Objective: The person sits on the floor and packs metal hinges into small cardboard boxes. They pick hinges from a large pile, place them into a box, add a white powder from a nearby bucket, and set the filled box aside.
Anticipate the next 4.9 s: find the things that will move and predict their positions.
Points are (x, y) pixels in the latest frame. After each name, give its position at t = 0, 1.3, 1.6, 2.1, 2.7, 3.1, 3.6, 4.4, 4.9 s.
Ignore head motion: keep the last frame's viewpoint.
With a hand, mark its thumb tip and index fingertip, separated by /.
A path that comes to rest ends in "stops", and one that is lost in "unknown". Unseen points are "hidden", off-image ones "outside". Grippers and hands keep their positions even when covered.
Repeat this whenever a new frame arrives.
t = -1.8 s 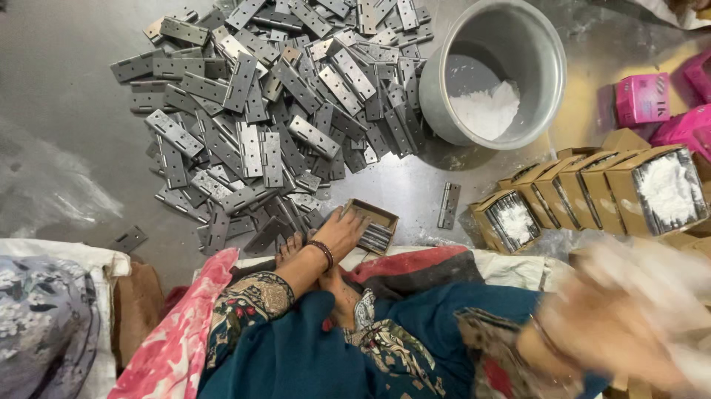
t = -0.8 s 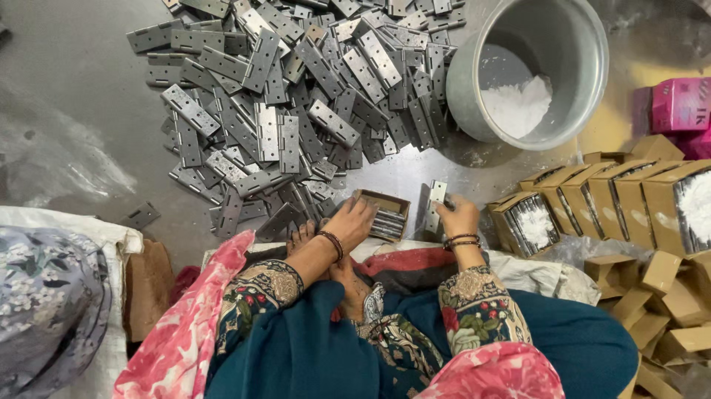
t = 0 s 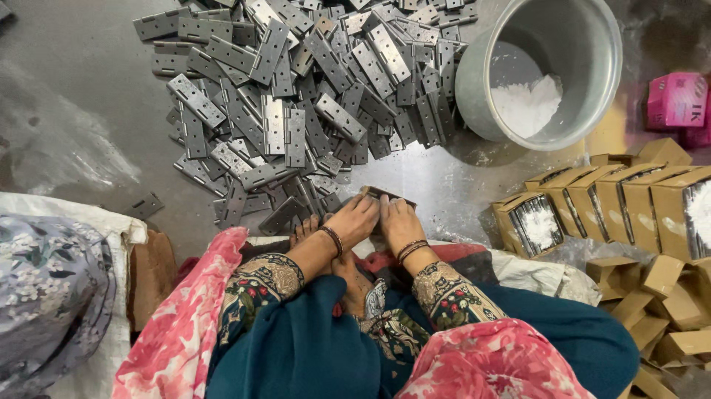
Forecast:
steel hinge: (380, 195) (424, 205) (416, 202) (384, 201) (378, 195) hidden hidden hidden hidden
steel hinge: hidden hidden hidden hidden hidden (426, 110) (441, 165) (397, 203) (392, 201)
right hand: (387, 219)/(386, 197) (429, 218)/(438, 207) (418, 214)/(428, 198) (401, 208)/(401, 205) (390, 211)/(391, 209) (418, 148)/(418, 133) (435, 185)/(450, 156) (417, 213)/(417, 203) (401, 211)/(404, 199)

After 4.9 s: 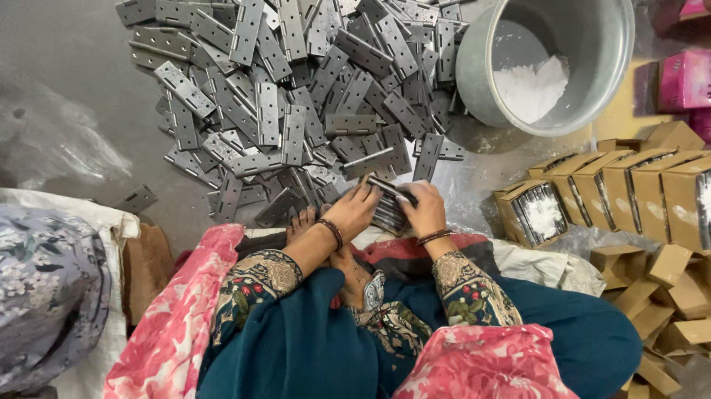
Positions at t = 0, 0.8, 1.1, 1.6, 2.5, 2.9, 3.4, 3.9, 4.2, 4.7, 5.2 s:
small cardboard box: (388, 205) (389, 204) (388, 206) (389, 206) (382, 211) (387, 208) (390, 211) (391, 214) (389, 213) (390, 213) (387, 158)
steel hinge: (428, 157) (428, 157) (424, 167) (430, 186) (385, 195) hidden hidden hidden hidden hidden hidden
left hand: (368, 214)/(375, 194) (370, 213)/(377, 195) (372, 212)/(383, 187) (371, 216)/(379, 194) (374, 199)/(365, 179) (376, 206)/(366, 179) (374, 214)/(370, 187) (380, 209)/(376, 189) (379, 206)/(376, 190) (381, 197)/(373, 185) (317, 136)/(315, 104)
right hand: (401, 200)/(404, 187) (404, 196)/(409, 186) (424, 171)/(435, 169) (433, 197)/(442, 187) (396, 213)/(404, 192) (409, 213)/(414, 188) (407, 217)/(411, 193) (410, 211)/(409, 195) (412, 210)/(410, 194) (411, 197)/(408, 188) (517, 106)/(520, 88)

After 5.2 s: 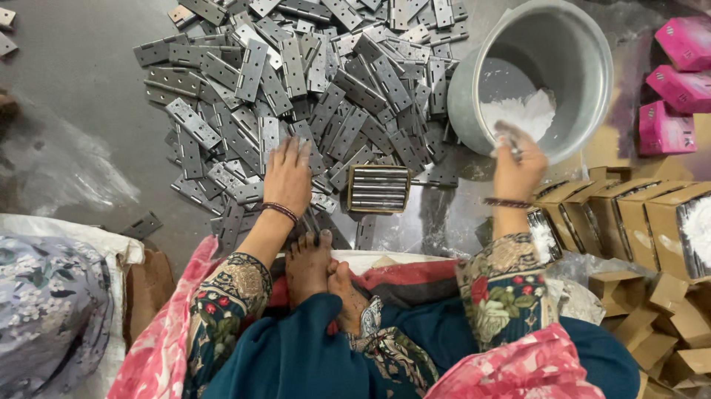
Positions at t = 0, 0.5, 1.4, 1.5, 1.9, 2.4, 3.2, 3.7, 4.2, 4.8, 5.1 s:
small cardboard box: (378, 188) (378, 188) (378, 188) (378, 188) (370, 193) (436, 212) (520, 226) (539, 245) stops
steel hinge: hidden hidden hidden hidden hidden hidden hidden hidden (392, 196) (368, 206) (368, 212)
left hand: (309, 173)/(308, 144) (312, 183)/(308, 152) (311, 186)/(308, 154) (310, 186)/(307, 154) (308, 187)/(305, 156) (318, 182)/(314, 150) (314, 194)/(316, 167) (382, 257)/(402, 246) (379, 240)/(398, 222) (370, 265)/(373, 254) (366, 268)/(364, 261)
right hand: (497, 144)/(498, 128) (480, 141)/(484, 130) (404, 179)/(407, 168) (386, 189)/(388, 175) (378, 212)/(376, 169) (431, 239)/(453, 185) (524, 258)/(561, 218) (633, 321)/(645, 326) unknown

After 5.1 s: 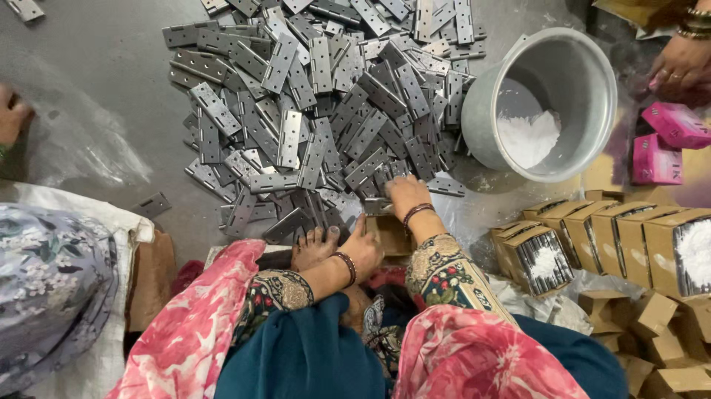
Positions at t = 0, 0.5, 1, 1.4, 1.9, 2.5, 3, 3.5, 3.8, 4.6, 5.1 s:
small cardboard box: (389, 235) (370, 169) (370, 171) (384, 219) (382, 227) (386, 224) stops
steel hinge: (378, 206) (375, 226) (385, 220) (447, 217) (391, 211) (382, 220) (376, 223) hidden hidden hidden hidden
steel hinge: hidden hidden hidden hidden hidden hidden (416, 229) (416, 229) (416, 229) (450, 212) (381, 231)
left hand: (371, 261)/(369, 255) (361, 206)/(360, 196) (358, 208)/(358, 196) (362, 240)/(363, 236) (356, 244)/(359, 240) (358, 242)/(360, 238) (359, 242)/(359, 236) (361, 246)/(364, 239) (366, 241)/(375, 229) (364, 239)/(364, 231) (363, 242)/(366, 234)
right hand: (393, 201)/(392, 188) (409, 218)/(424, 192) (379, 238)/(375, 223) (449, 223)/(446, 213) (393, 223)/(391, 211) (384, 234)/(385, 217) (381, 238)/(382, 230) (388, 236)/(387, 238) (388, 246)/(385, 241) (441, 226)/(451, 220) (386, 242)/(383, 237)

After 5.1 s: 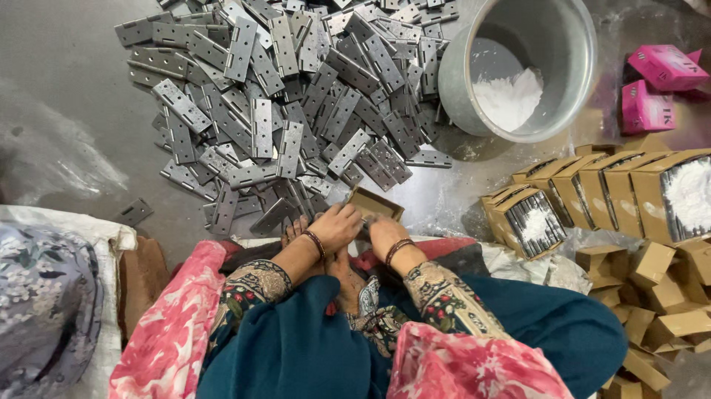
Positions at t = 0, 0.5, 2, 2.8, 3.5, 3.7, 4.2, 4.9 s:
steel hinge: (391, 162) (381, 154) (414, 186) hidden hidden hidden hidden hidden
steel hinge: hidden hidden (379, 176) (379, 176) (427, 206) (379, 196) hidden hidden
steel hinge: hidden hidden hidden (378, 154) (378, 154) (378, 154) (378, 154) (402, 190)
left hand: (351, 232)/(354, 224) (351, 229)/(352, 223) (351, 228)/(357, 215) (352, 230)/(361, 215) (350, 229)/(359, 212) (350, 228)/(353, 217) (355, 230)/(371, 209) (354, 228)/(367, 209)
right hand: (375, 230)/(372, 225) (373, 183)/(381, 158) (414, 196)/(427, 184) (377, 223)/(375, 221) (433, 204)/(439, 203) (398, 208)/(400, 206) (402, 189)/(401, 178) (409, 204)/(416, 204)

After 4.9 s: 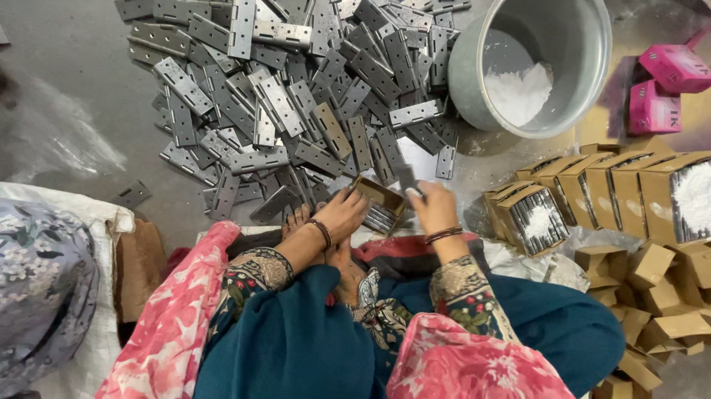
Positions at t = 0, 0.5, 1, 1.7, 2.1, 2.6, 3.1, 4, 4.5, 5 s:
steel hinge: (425, 136) (407, 150) (440, 184) (374, 188) hidden hidden hidden hidden hidden hidden
steel hinge: hidden hidden (381, 163) (381, 163) (381, 163) (383, 162) (432, 184) hidden hidden hidden
steel hinge: (446, 163) (446, 163) (446, 163) (446, 163) (446, 163) (446, 163) (446, 163) (446, 163) (435, 183) (370, 192)
right hand: (413, 195)/(419, 195) (392, 170)/(401, 160) (436, 190)/(446, 190) (390, 207)/(385, 195) (382, 214)/(380, 197) (378, 178)/(395, 157) (427, 202)/(444, 192) (421, 179)/(425, 173) (435, 194)/(447, 194) (384, 208)/(385, 198)

